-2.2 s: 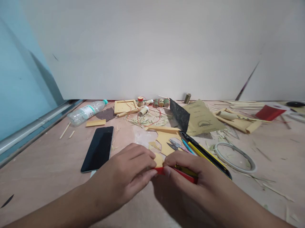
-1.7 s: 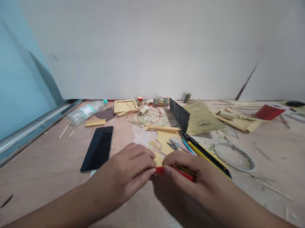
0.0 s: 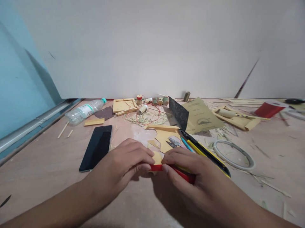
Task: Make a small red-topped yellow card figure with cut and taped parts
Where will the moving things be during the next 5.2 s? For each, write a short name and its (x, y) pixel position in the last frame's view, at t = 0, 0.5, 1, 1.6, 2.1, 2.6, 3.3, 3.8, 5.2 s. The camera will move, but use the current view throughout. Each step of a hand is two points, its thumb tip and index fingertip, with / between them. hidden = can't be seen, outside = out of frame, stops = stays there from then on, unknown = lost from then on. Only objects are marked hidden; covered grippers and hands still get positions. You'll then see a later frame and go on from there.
left hand: (149, 164)/(156, 169) (151, 164)/(157, 169) (155, 165)/(154, 171) (155, 166)/(163, 164) (154, 165)/(161, 167) (155, 166)/(159, 170) unknown
right hand: (167, 165)/(166, 179) (167, 165)/(165, 180) (168, 167)/(164, 177) (167, 166)/(168, 168) (167, 164)/(167, 166) (168, 162)/(165, 165) (169, 163)/(168, 167) (168, 161)/(166, 163) (168, 165)/(166, 171)

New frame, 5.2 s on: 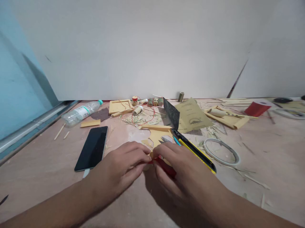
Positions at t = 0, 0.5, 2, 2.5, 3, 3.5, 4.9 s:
red tape roll: (165, 167) (166, 167) (169, 171) (170, 170) (186, 167) (191, 168) (180, 167)
right hand: (158, 163)/(156, 169) (157, 163)/(156, 171) (159, 168)/(154, 165) (158, 170)/(158, 169) (170, 165)/(173, 167) (182, 166)/(181, 170) (167, 160)/(168, 173)

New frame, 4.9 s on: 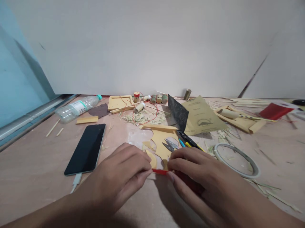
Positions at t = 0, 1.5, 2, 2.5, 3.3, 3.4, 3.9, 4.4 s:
red tape roll: (189, 181) (189, 180) (189, 175) (186, 174) (185, 174) (185, 174) (184, 171) (184, 170)
left hand: (146, 172)/(153, 176) (149, 171)/(162, 159) (147, 169)/(163, 162) (152, 168)/(163, 163) (148, 173)/(161, 170) (149, 172)/(161, 168) (148, 172)/(158, 176) (149, 169)/(159, 173)
right hand: (173, 170)/(174, 185) (173, 170)/(175, 186) (171, 167)/(174, 179) (169, 164)/(171, 176) (169, 166)/(168, 177) (169, 166)/(169, 177) (168, 164)/(167, 174) (168, 163)/(167, 171)

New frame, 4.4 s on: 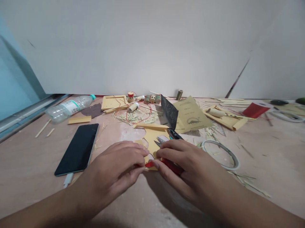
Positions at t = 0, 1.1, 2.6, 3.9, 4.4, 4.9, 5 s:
red tape roll: (172, 165) (171, 170) (174, 176) (171, 169) (169, 168) (169, 171) (169, 171)
small yellow card cutout: (145, 159) (145, 159) (143, 158) (143, 156) (140, 154) (143, 156) (143, 156)
left hand: (140, 166)/(149, 169) (138, 168)/(148, 167) (144, 165)/(150, 167) (140, 166)/(149, 170) (135, 165)/(151, 163) (137, 168)/(147, 167) (137, 168)/(145, 167)

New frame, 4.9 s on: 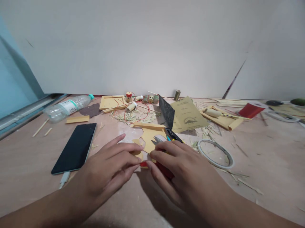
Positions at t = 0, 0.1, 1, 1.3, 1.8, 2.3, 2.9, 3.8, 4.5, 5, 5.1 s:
red tape roll: (164, 169) (164, 169) (162, 171) (163, 169) (160, 164) (160, 165) (160, 165) (162, 163) (160, 163) (166, 159) (169, 163)
right hand: (152, 162)/(152, 169) (151, 162)/(152, 169) (148, 163)/(149, 171) (149, 161)/(150, 168) (147, 158)/(148, 164) (148, 159)/(148, 167) (148, 160)/(144, 167) (149, 161)/(146, 165) (147, 161)/(149, 164) (153, 159)/(160, 161) (156, 168)/(163, 162)

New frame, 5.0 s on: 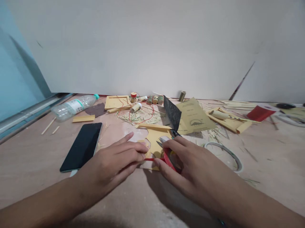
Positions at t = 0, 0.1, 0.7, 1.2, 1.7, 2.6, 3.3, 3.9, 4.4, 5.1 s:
red tape roll: (173, 161) (176, 165) (175, 170) (172, 167) (171, 167) (170, 160) (170, 161) (169, 157) stops
small yellow card cutout: (145, 150) (145, 150) (145, 151) (145, 149) (145, 150) (147, 148) (150, 149) stops
left hand: (137, 163)/(147, 165) (137, 163)/(147, 166) (140, 162)/(149, 162) (140, 160)/(148, 159) (138, 165)/(146, 158) (143, 157)/(152, 156) (142, 162)/(158, 159) (147, 156)/(154, 159) (146, 155)/(153, 156) (146, 155)/(154, 156)
right hand: (159, 160)/(167, 162) (163, 169)/(169, 164) (162, 165)/(160, 172) (158, 161)/(157, 167) (159, 161)/(157, 167) (158, 156)/(158, 160) (159, 157)/(161, 162) (157, 154)/(158, 158) (160, 154)/(159, 158) (159, 153)/(157, 155)

